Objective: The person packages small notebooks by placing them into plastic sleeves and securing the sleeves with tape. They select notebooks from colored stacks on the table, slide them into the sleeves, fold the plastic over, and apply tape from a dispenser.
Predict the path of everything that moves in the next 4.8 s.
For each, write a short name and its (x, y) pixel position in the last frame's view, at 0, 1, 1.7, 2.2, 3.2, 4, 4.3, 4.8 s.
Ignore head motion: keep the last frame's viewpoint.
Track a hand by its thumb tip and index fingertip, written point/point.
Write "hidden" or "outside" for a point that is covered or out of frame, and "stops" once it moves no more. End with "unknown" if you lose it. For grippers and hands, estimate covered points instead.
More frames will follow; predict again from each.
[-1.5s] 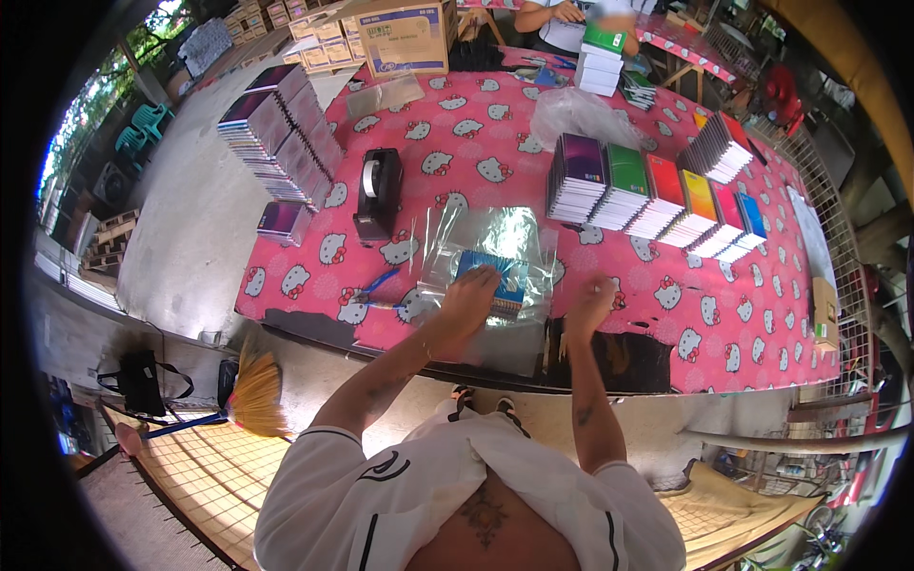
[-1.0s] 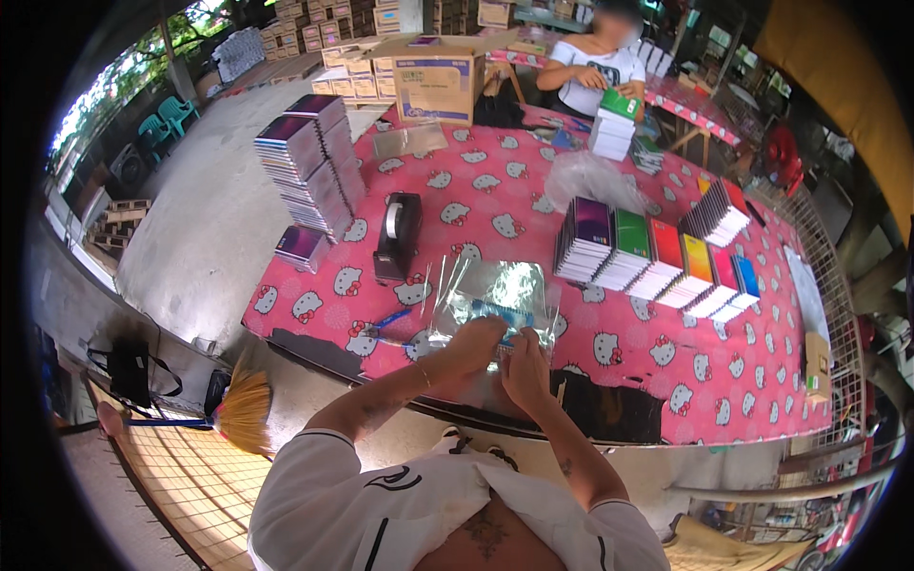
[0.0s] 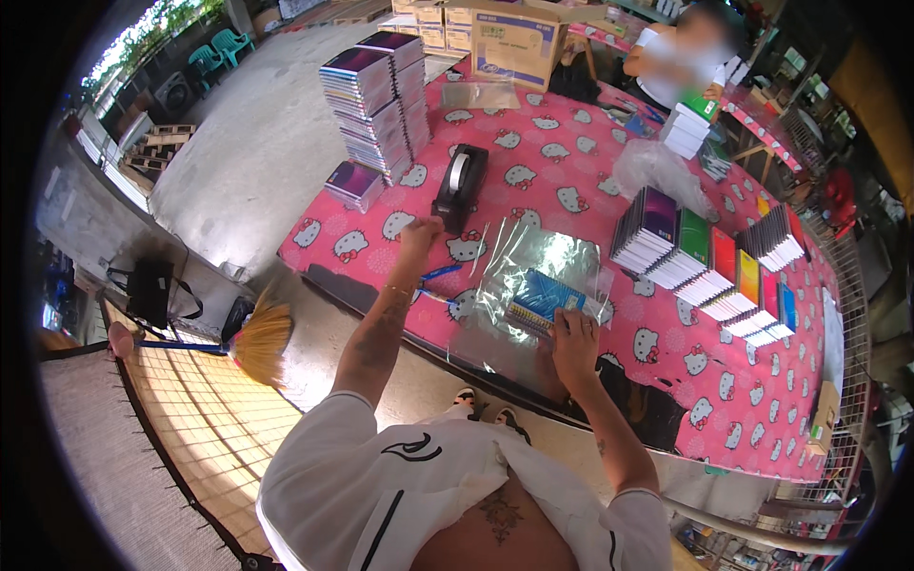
left hand: (443, 211)/(443, 214) (546, 332)/(556, 315) (444, 200)/(443, 202) (455, 229)/(455, 222) (573, 279)/(576, 234) (548, 296)/(550, 283) (556, 287)/(550, 278) (562, 283)/(559, 275)
right hand: (559, 331)/(564, 313) (564, 289)/(567, 275) (571, 308)/(575, 289) (546, 306)/(554, 282) (560, 318)/(569, 288) (564, 304)/(566, 290) (565, 295)/(572, 279) (561, 297)/(567, 290)

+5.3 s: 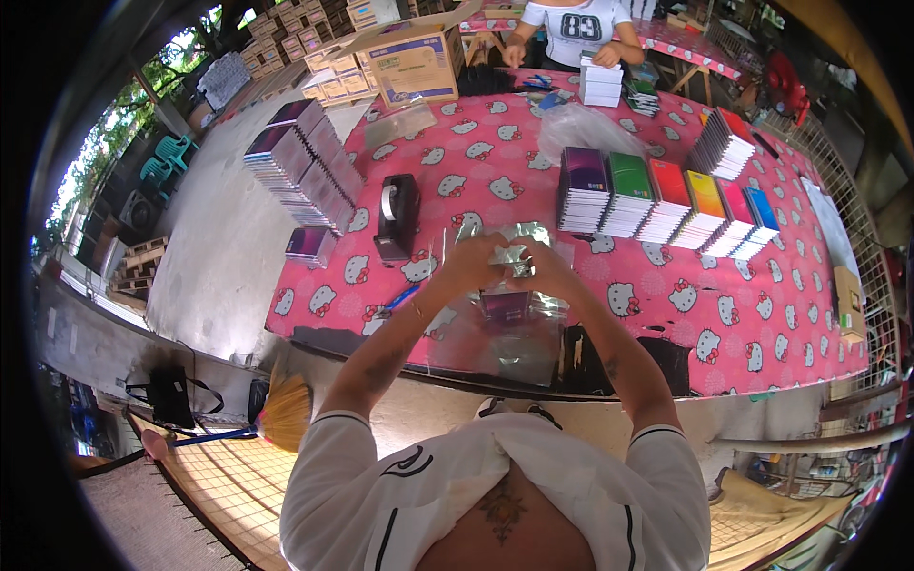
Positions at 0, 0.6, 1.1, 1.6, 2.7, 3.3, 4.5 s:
plastic-wrapped notebook bundle: (506, 291) (508, 294) (505, 295) (513, 293) (505, 295) (483, 302) (507, 303)
left hand: (505, 260)/(506, 242) (380, 242)/(384, 245) (503, 263)/(495, 253) (514, 286)/(507, 248) (384, 229)/(387, 235) (462, 274)/(469, 262) (493, 264)/(491, 246)
right hand: (513, 276)/(518, 243) (513, 276)/(520, 256) (513, 276)/(522, 252) (531, 274)/(536, 262) (496, 299)/(499, 279) (491, 299)/(497, 280) (518, 276)/(518, 261)

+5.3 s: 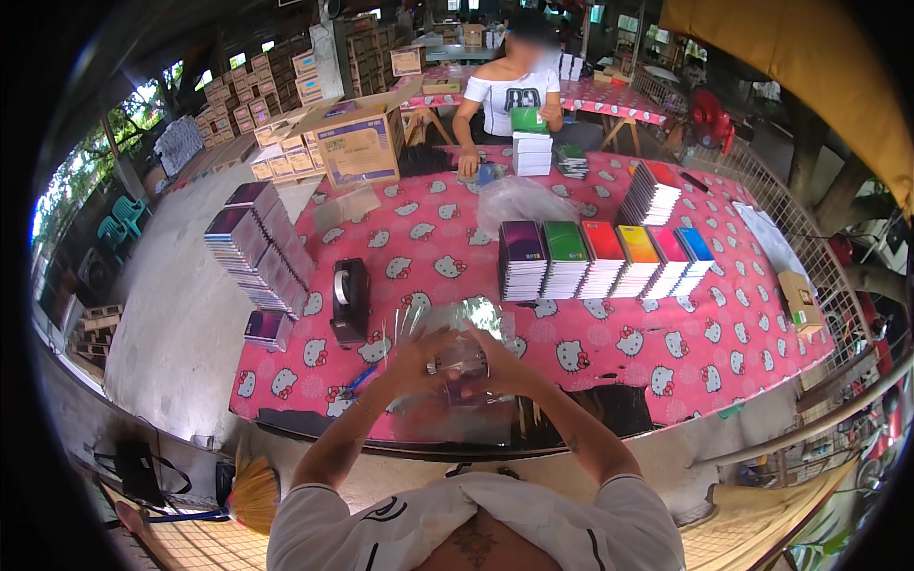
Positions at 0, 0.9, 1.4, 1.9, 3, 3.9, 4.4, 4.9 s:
plastic-wrapped notebook bundle: (463, 371) (469, 375) (467, 377) (467, 377) (413, 381) (257, 319) (285, 314) (285, 314)
left hand: (449, 361)/(457, 338) (460, 354)/(451, 344) (343, 314)/(343, 315) (405, 326)/(404, 322) (416, 398)/(390, 370) (239, 322)/(251, 328) (557, 322)/(552, 292) (693, 279)/(690, 266)
right hand: (463, 369)/(460, 336) (471, 359)/(471, 336) (473, 356)/(473, 338) (476, 354)/(479, 334) (477, 361)/(482, 335) (524, 380)/(534, 366) (632, 323)/(647, 303) (693, 268)/(693, 255)

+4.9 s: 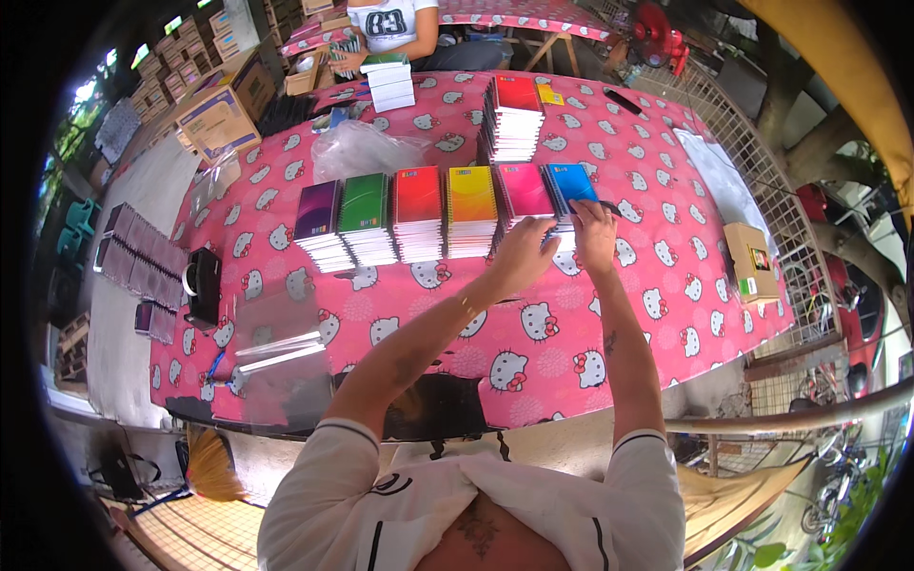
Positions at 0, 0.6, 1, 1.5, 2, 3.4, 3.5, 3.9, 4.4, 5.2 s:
blue spiral notebook: (573, 187) (550, 337) (569, 368) (569, 368) (569, 368) hidden hidden hidden hidden hidden
blue spiral notebook: hidden (631, 245) (543, 380) (543, 380) (543, 380) hidden hidden hidden hidden hidden
green spiral notebook: (363, 201) (363, 201) (363, 201) (493, 327) (505, 342) hidden hidden hidden hidden hidden
yellow spiral notebook: (470, 193) (470, 193) (470, 193) (519, 336) (529, 355) hidden hidden hidden hidden hidden
pink spiral notebook: (523, 190) (523, 190) (523, 190) (523, 190) (523, 280) hidden hidden hidden hidden hidden
red spiral notebook: (417, 193) (417, 193) (417, 193) (417, 193) (422, 200) (535, 342) (535, 342) (535, 342) hidden hidden
purple spiral notebook: (317, 208) (317, 208) (317, 208) (317, 208) (317, 208) (317, 208) (317, 208) (325, 205) (504, 336) hidden
left hand: (555, 240)/(552, 221) (561, 272)/(573, 253) (441, 282)/(434, 250) (485, 368)/(494, 343) (421, 251)/(425, 223) (472, 337)/(476, 309) (392, 259)/(388, 230) (338, 228)/(341, 208) (496, 368)/(508, 345) (421, 411)/(425, 378)
right hand: (576, 217)/(574, 199) (543, 357)/(543, 344) (498, 232)/(495, 208) (527, 358)/(525, 339) (529, 315)/(524, 294) (553, 309)/(552, 290) (552, 309)/(553, 291) (557, 336)/(561, 323) (537, 324)/(546, 316) (468, 379)/(475, 345)

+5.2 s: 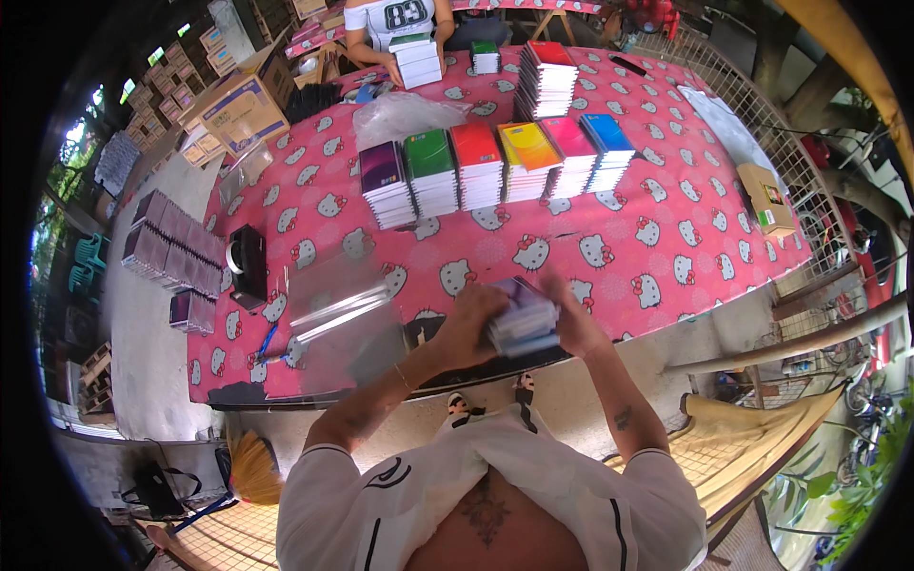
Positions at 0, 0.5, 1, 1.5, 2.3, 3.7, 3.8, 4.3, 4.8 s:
stack of assorted spiral notebooks: (521, 317) (490, 317) (502, 323) (502, 324) (337, 313) (323, 316) stops
left hand: (501, 341)/(506, 302) (501, 337)/(480, 285) (499, 334)/(472, 271) (514, 342)/(498, 291) (328, 298)/(322, 316) (333, 369)/(331, 362) (333, 368)/(330, 361) (311, 318)/(319, 320) (313, 316)/(321, 318)
right hand: (547, 296)/(542, 273) (489, 332)/(516, 283) (490, 335)/(512, 293) (489, 335)/(503, 291) (386, 336)/(379, 283) (384, 351)/(385, 343) (380, 354)/(382, 344) (388, 292)/(390, 295) (388, 291)/(391, 290)

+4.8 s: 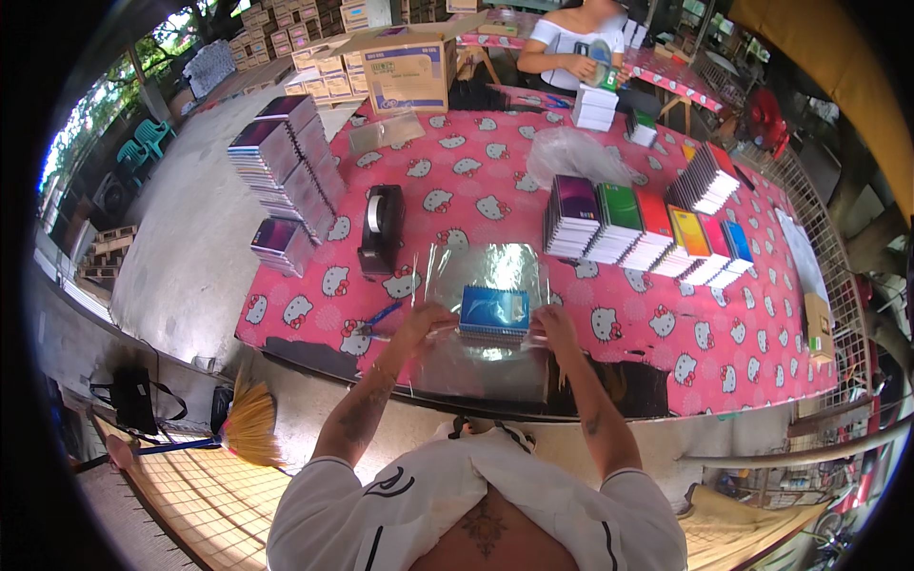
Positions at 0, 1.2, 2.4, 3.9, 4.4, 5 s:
left hand: (442, 309)/(447, 314) (483, 288)/(485, 284) (473, 330)/(474, 309) (477, 337)/(459, 325) (450, 312)/(453, 300) (367, 265)/(366, 269)
right hand: (538, 313)/(538, 312) (474, 351)/(478, 320) (496, 343)/(499, 316) (485, 328)/(488, 304) (522, 279)/(514, 264) (472, 319)/(475, 295)

